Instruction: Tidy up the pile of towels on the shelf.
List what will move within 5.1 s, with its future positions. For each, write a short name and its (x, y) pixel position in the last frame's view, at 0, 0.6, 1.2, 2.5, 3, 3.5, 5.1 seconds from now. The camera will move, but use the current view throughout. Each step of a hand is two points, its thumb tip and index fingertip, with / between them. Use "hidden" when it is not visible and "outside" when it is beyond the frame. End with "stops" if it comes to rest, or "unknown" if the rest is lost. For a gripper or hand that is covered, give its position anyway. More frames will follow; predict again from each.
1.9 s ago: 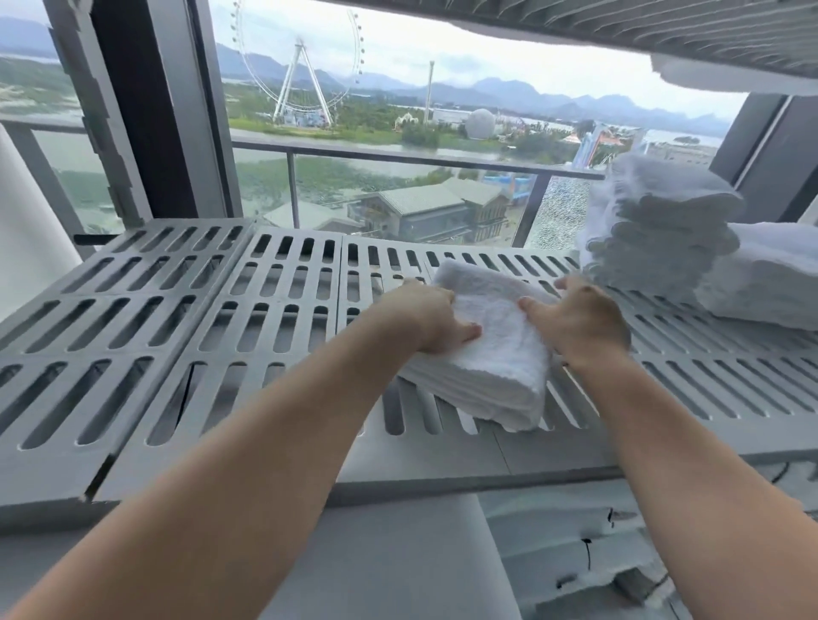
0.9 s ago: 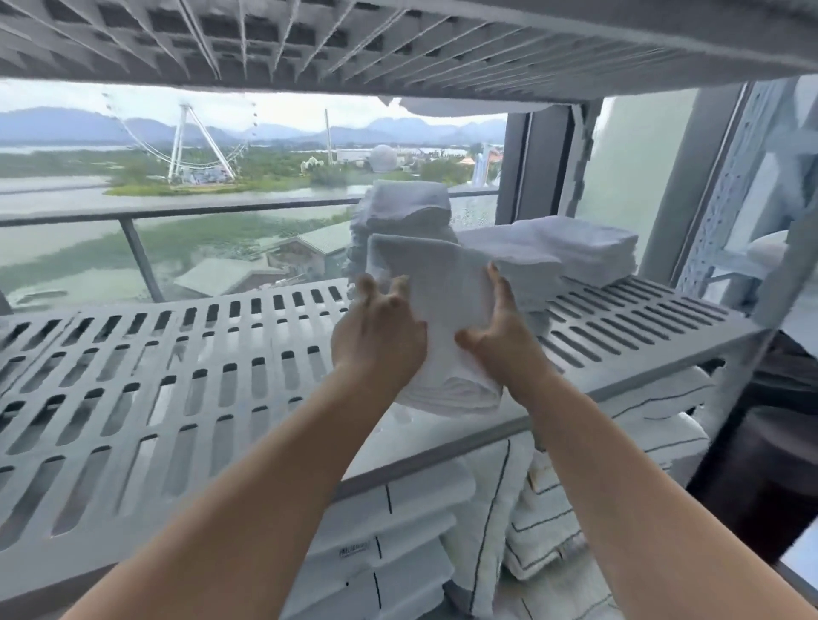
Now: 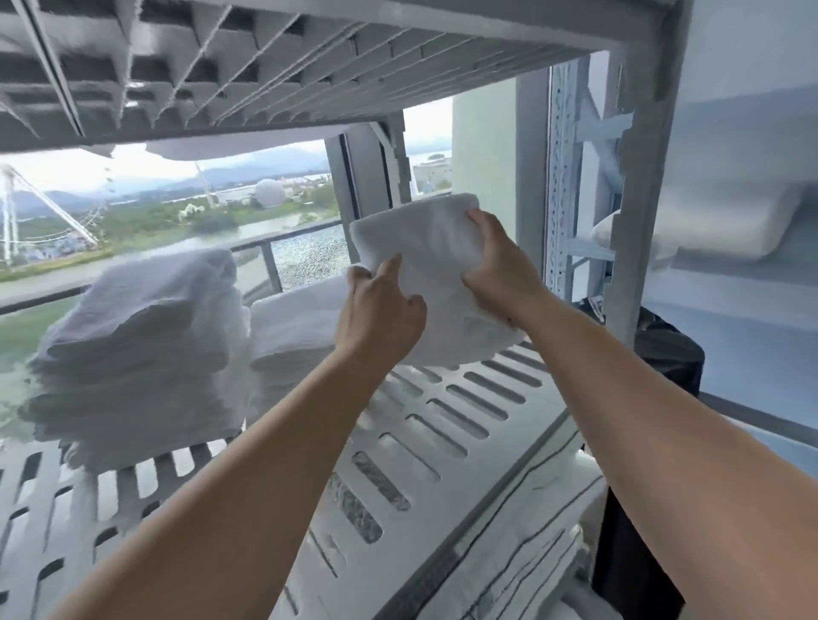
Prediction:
small bundle of folded white towels: (435, 279) (432, 213) (420, 248) (417, 247) (413, 245) (419, 238) (417, 239)
left hand: (413, 293)/(393, 250) (420, 228)/(396, 205) (415, 260)/(394, 257) (367, 252)/(389, 253) (367, 251)/(387, 256) (357, 263)/(374, 264) (356, 243)/(380, 252)
right hand: (474, 270)/(471, 211) (461, 198)/(446, 158) (444, 238)/(449, 242) (456, 228)/(445, 252) (450, 251)/(436, 248) (399, 283)/(400, 253) (410, 275)/(399, 263)

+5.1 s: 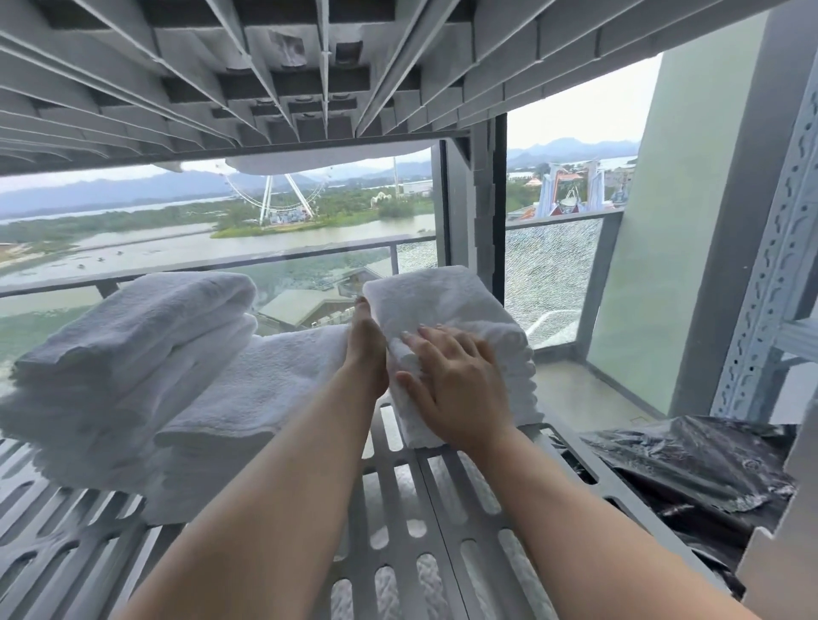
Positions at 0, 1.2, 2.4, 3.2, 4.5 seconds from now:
short stack of white towels: (245, 409) (245, 409) (308, 402) (301, 389) (288, 405)
left hand: (373, 296)/(410, 310) (415, 320)/(389, 301) (295, 391)/(290, 372) (269, 370)/(283, 361) outside
right hand: (401, 366)/(411, 338) (401, 389)/(436, 329) (340, 462)/(331, 405) (317, 452)/(299, 384) (75, 498)/(86, 399)

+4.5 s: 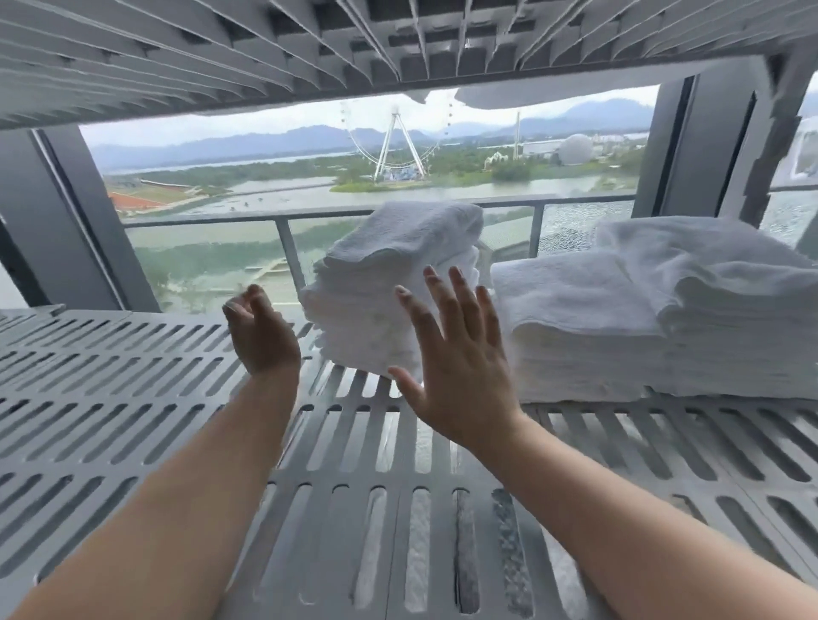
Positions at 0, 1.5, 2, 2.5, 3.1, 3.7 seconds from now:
tall stack of white towels: (390, 288) (428, 293) (436, 299) (437, 298) (440, 298) (445, 296)
left hand: (251, 289)/(261, 298) (387, 297)/(395, 301) unknown
right hand: (395, 365)/(412, 287) (400, 300)/(417, 265) (406, 312)/(427, 269) (467, 317)/(502, 266) (439, 318)/(454, 272) (433, 321)/(446, 277)

